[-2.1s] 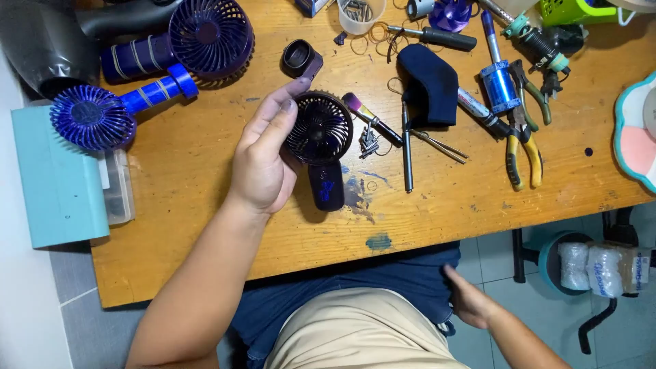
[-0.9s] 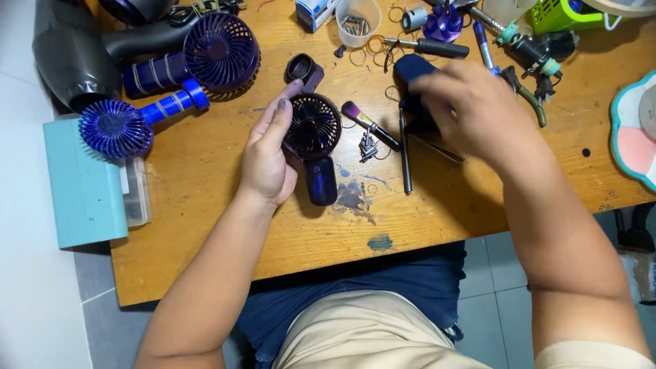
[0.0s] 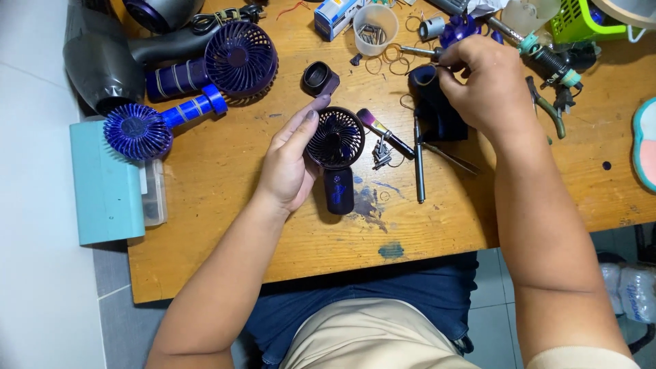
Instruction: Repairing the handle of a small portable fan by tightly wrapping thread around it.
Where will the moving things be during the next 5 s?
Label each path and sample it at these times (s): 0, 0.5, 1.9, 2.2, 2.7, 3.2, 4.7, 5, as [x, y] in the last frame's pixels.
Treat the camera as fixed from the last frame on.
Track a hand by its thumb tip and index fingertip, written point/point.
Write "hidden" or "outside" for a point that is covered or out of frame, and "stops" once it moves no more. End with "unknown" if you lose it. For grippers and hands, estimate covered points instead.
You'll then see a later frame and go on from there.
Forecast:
dark purple handheld fan: [336, 153] [338, 154] [333, 155] [347, 153] [346, 142] [332, 126] [349, 135] [350, 136]
thin curved dark plastic strip: hidden hidden [399, 92] [386, 105] [393, 107] [397, 124] [386, 129] hidden
left hand: [314, 117]/[325, 99] [315, 118]/[328, 101] [307, 116]/[320, 101] [319, 121]/[323, 97] [313, 136]/[310, 101] [307, 147]/[293, 105] [337, 165]/[322, 106] [339, 164]/[323, 107]
right hand: [440, 68]/[444, 62] [429, 75]/[423, 66] [421, 89]/[423, 83] [403, 110]/[411, 102] [406, 106]/[402, 94] [404, 126]/[408, 115] [383, 143]/[381, 138] [382, 143]/[389, 116]

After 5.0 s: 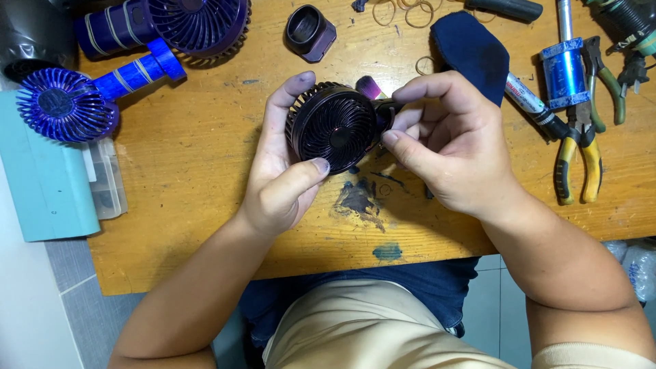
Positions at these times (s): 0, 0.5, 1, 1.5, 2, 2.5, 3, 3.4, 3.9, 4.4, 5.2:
left hand: [326, 164]/[308, 81] [335, 169]/[323, 87] [370, 162]/[295, 83] [367, 158]/[301, 85] [369, 158]/[303, 92] [370, 160]/[300, 98] [371, 161]/[302, 100] [371, 162]/[302, 101] [367, 158]/[300, 99] [363, 158]/[294, 79] [334, 163]/[312, 77]
right hand: [386, 135]/[399, 99] [382, 138]/[395, 103] [380, 135]/[396, 109] [377, 138]/[389, 112] [377, 136]/[385, 111] [383, 130]/[386, 109] [383, 129]/[387, 108] [381, 130]/[386, 112] [378, 130]/[382, 109] [378, 152]/[366, 141] [382, 150]/[374, 151]

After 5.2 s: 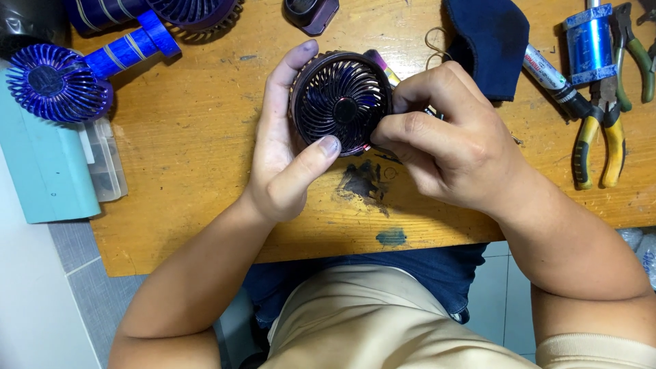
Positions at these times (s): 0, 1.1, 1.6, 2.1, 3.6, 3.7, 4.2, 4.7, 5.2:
dark purple handheld fan: [346, 107] [347, 112] [350, 116] [347, 117] [358, 133] [359, 134] [358, 130] [351, 131] [354, 137]
left hand: [333, 143]/[310, 49] [355, 152]/[303, 54] [356, 152]/[302, 46] [349, 148]/[307, 50] [357, 162]/[326, 59] [357, 165]/[326, 60] [349, 163]/[316, 45] [350, 142]/[324, 56] [353, 155]/[329, 67]
right hand: [385, 129]/[377, 131] [382, 142]/[407, 82] [387, 124]/[373, 70] [380, 122]/[369, 69] [387, 131]/[367, 75] [388, 134]/[369, 89] [386, 130]/[368, 99] [380, 145]/[369, 98] [387, 142]/[376, 100]

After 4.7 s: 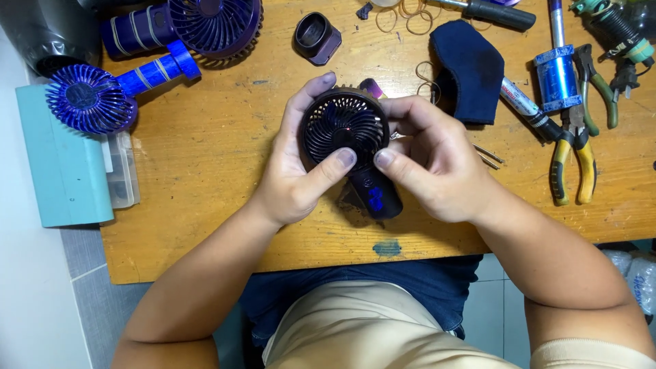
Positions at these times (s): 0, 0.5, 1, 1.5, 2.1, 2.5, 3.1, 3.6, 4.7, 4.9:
dark purple handheld fan: [353, 145] [355, 149] [350, 160] [353, 163] [345, 165] [348, 167] [344, 159] [346, 160] [346, 165] [346, 170]
left hand: [351, 154]/[331, 81] [354, 165]/[335, 90] [355, 161]/[347, 106] [358, 163]/[356, 113] [338, 137]/[349, 101] [351, 146]/[363, 106] [350, 160]/[352, 131] [358, 167]/[357, 149] [343, 181]/[349, 162] [349, 184]/[353, 167]
right hand: [377, 156]/[368, 117] [384, 154]/[374, 119] [391, 148]/[367, 123] [391, 148]/[375, 133] [392, 143]/[363, 124] [392, 140]/[370, 99] [375, 164]/[375, 147] [372, 168]/[372, 162] [371, 191]/[369, 165] [369, 188]/[373, 169]

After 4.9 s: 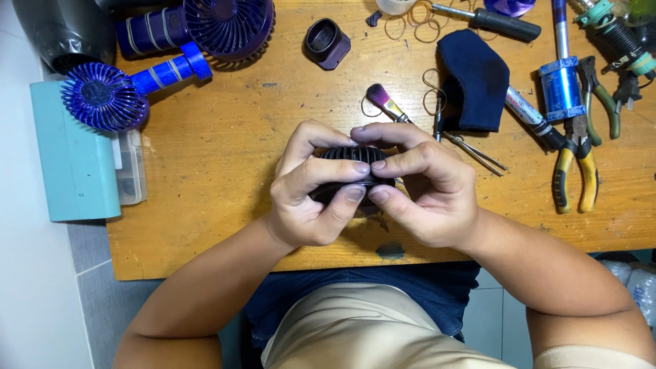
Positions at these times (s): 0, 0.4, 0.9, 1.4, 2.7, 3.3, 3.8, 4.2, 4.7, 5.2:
dark purple handheld fan: [355, 174] [365, 169] [366, 160] [364, 160] [377, 160] [381, 169] [368, 162] [353, 138] [338, 148] [335, 147]
left hand: [357, 188]/[361, 171] [362, 187]/[346, 138] [362, 178]/[377, 153] [353, 178]/[360, 151] [363, 175]/[375, 141] [371, 185]/[384, 154] [359, 170]/[366, 121] [350, 155]/[353, 137] [344, 161]/[346, 156] [345, 157]/[345, 158]
right hand: [376, 192]/[381, 174] [399, 173]/[409, 166] [396, 171]/[398, 162] [397, 168]/[401, 158] [400, 167]/[418, 153] [402, 177]/[409, 168] [402, 161]/[403, 141] [366, 156]/[370, 144] [359, 169]/[363, 162] [355, 166]/[365, 165]

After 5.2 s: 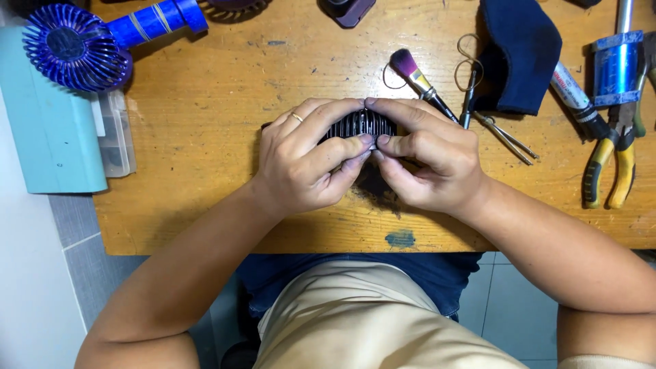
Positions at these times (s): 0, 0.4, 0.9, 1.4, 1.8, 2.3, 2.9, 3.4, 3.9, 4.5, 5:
dark purple handheld fan: [354, 128] [343, 126] [352, 118] [361, 116] [357, 120] [362, 126] [361, 123] [359, 120] [369, 98] [377, 97] [384, 113]
left hand: [365, 141]/[365, 142] [336, 146]/[336, 99] [347, 145]/[325, 60] [378, 145]/[374, 91] [371, 151]/[365, 100] [369, 160]/[374, 104] [375, 160]/[378, 106] [358, 150]/[359, 93] [374, 160]/[357, 70] [367, 146]/[380, 111] [377, 140]/[361, 154]
right hand: [376, 151]/[387, 150] [382, 143]/[379, 118] [422, 135]/[441, 118] [420, 128]/[410, 107] [407, 136]/[404, 123] [401, 141]/[412, 130] [404, 137]/[414, 125] [412, 137]/[415, 102] [421, 108]/[415, 80] [436, 113]/[436, 84] [394, 132]/[391, 122]

